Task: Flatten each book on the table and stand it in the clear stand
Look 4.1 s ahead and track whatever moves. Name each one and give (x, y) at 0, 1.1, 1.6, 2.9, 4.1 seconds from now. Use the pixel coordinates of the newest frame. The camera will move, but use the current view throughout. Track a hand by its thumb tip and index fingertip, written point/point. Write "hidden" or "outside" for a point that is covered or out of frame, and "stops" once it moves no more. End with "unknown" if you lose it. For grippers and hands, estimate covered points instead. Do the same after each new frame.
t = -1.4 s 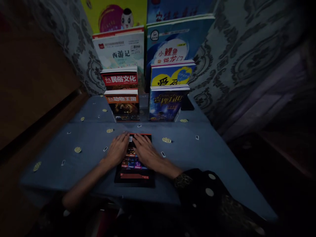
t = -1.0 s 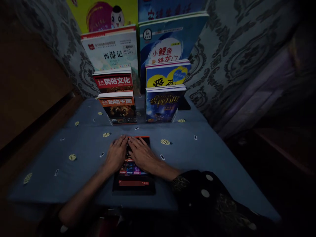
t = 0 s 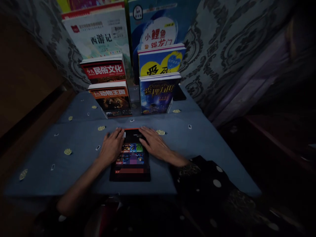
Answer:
left hand: (121, 138)/(125, 130) (142, 179)/(155, 175) (117, 135)/(124, 130) (116, 135)/(119, 128) (110, 174)/(123, 168)
right hand: (139, 139)/(137, 129) (143, 135)/(139, 127) (132, 140)/(128, 136) (114, 188)/(109, 182) (148, 155)/(139, 153)

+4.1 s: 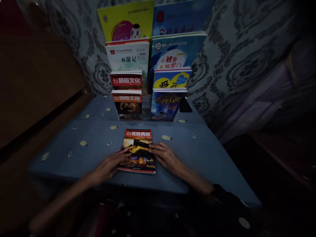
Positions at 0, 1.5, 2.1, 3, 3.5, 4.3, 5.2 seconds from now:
red and black book titled 名胜典故: (138, 150) (138, 151) (138, 148) (144, 150) (137, 129) (130, 105) (129, 104)
left hand: (120, 165)/(131, 162) (150, 186)/(163, 179) (126, 134)/(128, 127) (134, 142)/(137, 138) (121, 131)/(125, 127) (119, 103)/(120, 97) (117, 100)/(119, 88)
right hand: (154, 155)/(146, 152) (148, 134)/(143, 128) (121, 168)/(117, 161) (151, 141)/(150, 134) (149, 135)/(145, 129) (140, 105)/(137, 103) (139, 111)/(141, 100)

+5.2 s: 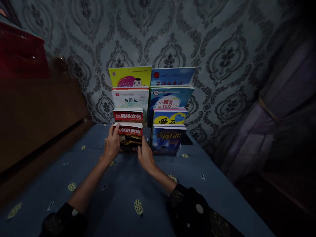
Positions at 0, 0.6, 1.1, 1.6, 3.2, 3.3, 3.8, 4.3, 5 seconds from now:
left hand: (118, 134)/(120, 123) (117, 130)/(116, 122) (115, 124)/(118, 122) (115, 124)/(118, 122) (116, 120)/(117, 115) (115, 116)/(117, 111) (114, 112)/(118, 110) (114, 108)/(118, 111) (105, 123)/(113, 118)
right hand: (139, 146)/(141, 133) (137, 135)/(139, 126) (142, 123)/(141, 125) unknown

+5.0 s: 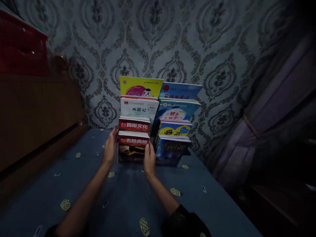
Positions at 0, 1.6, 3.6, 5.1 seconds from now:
right hand: (148, 143)/(146, 138) (149, 128)/(148, 123) (193, 116)/(191, 112) (193, 143)/(183, 137)

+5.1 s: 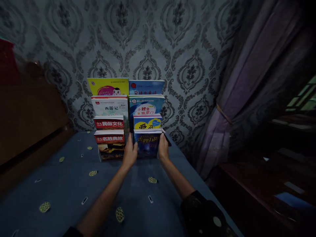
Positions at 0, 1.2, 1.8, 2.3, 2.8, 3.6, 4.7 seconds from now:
left hand: (136, 142)/(132, 132) (140, 143)/(135, 133) (135, 115)/(130, 103) (129, 107)/(134, 94) (130, 105)/(133, 92) (131, 99)/(131, 100) (130, 99)/(134, 98)
right hand: (163, 133)/(158, 130) (163, 134)/(158, 130) (165, 109)/(157, 111) (162, 109)/(158, 118) (162, 108)/(160, 119) (164, 106)/(162, 111) (157, 104)/(158, 105)

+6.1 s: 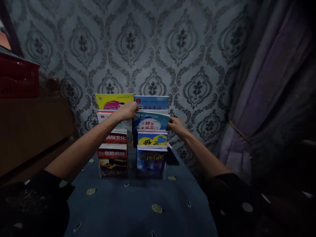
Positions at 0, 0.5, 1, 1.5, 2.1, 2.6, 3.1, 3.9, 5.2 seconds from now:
left hand: (131, 113)/(137, 115) (132, 113)/(137, 116) (134, 113)/(138, 110) (126, 119)/(128, 110) (124, 98)/(126, 96) (125, 98)/(124, 100) (129, 97)/(128, 99) (130, 95)/(131, 94) (97, 117)/(103, 112)
right hand: (162, 121)/(162, 121) (162, 121)/(161, 122) (163, 120)/(161, 121) (168, 116)/(163, 122) (157, 97)/(157, 89) (153, 101)/(148, 99) (152, 101)/(147, 99) (152, 100)/(148, 97) (126, 128)/(128, 120)

